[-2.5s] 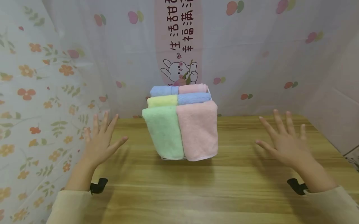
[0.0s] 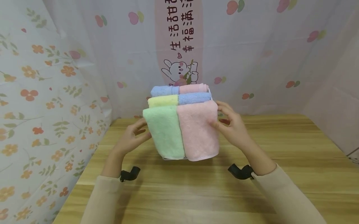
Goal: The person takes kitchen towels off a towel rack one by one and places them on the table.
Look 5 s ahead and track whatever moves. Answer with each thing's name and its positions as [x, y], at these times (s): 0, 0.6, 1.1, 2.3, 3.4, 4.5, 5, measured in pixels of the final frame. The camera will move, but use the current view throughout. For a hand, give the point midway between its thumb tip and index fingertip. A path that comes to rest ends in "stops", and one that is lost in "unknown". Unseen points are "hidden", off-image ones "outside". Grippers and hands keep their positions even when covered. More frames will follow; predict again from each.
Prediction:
pink towel: [199, 131] [200, 131] [201, 127] [204, 119] [223, 101] [261, 104] [248, 127]
right hand: [211, 115] [212, 115] [209, 110] [211, 101] [245, 83] [283, 80] [264, 106]

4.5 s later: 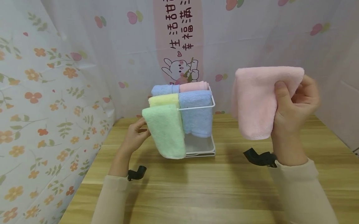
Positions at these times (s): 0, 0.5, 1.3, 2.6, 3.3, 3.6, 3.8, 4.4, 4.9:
pink towel: [261, 101] [250, 125] [236, 127] [230, 128] stops
right hand: [284, 76] [265, 103] [245, 114] [239, 119] [240, 131] [237, 128] [236, 131] [227, 135] [230, 139]

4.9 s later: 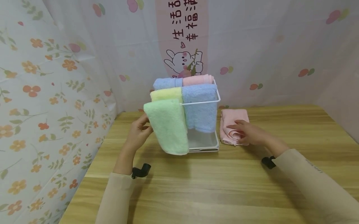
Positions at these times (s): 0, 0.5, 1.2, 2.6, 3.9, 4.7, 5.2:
right hand: [234, 135] [236, 138] [232, 138] [181, 118] [177, 115] [172, 115] [171, 107]

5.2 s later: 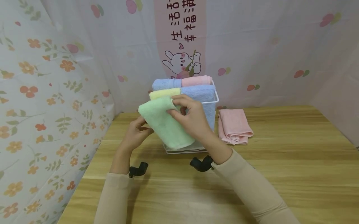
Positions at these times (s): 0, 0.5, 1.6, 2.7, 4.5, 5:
green towel: [167, 122] [167, 118] [188, 113] [209, 107] [254, 94] [267, 104]
right hand: [169, 108] [173, 103] [202, 102] [225, 98] [279, 91] [292, 93]

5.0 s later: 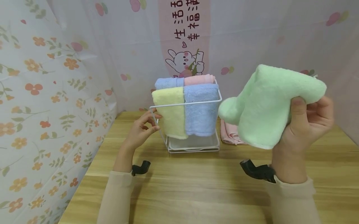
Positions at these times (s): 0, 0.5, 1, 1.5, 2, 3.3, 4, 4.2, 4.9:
green towel: [271, 103] [277, 98] hidden [271, 117] [267, 121] [266, 127] [258, 128] stops
right hand: [297, 93] [288, 95] [283, 101] [279, 109] [271, 111] [264, 124] [260, 117] [253, 109] [223, 87]

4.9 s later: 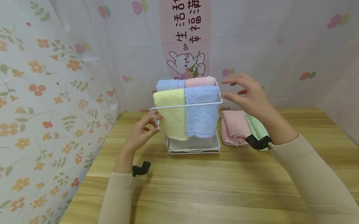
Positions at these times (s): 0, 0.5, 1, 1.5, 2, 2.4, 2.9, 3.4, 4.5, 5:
blue towel: [202, 111] [202, 111] [202, 111] [203, 110] [204, 107] [204, 103] [205, 98] [210, 90] [247, 66] [271, 79]
right hand: [224, 88] [212, 93] [211, 93] [212, 91] [213, 88] [214, 86] [220, 81] [231, 76] [275, 66] [297, 72]

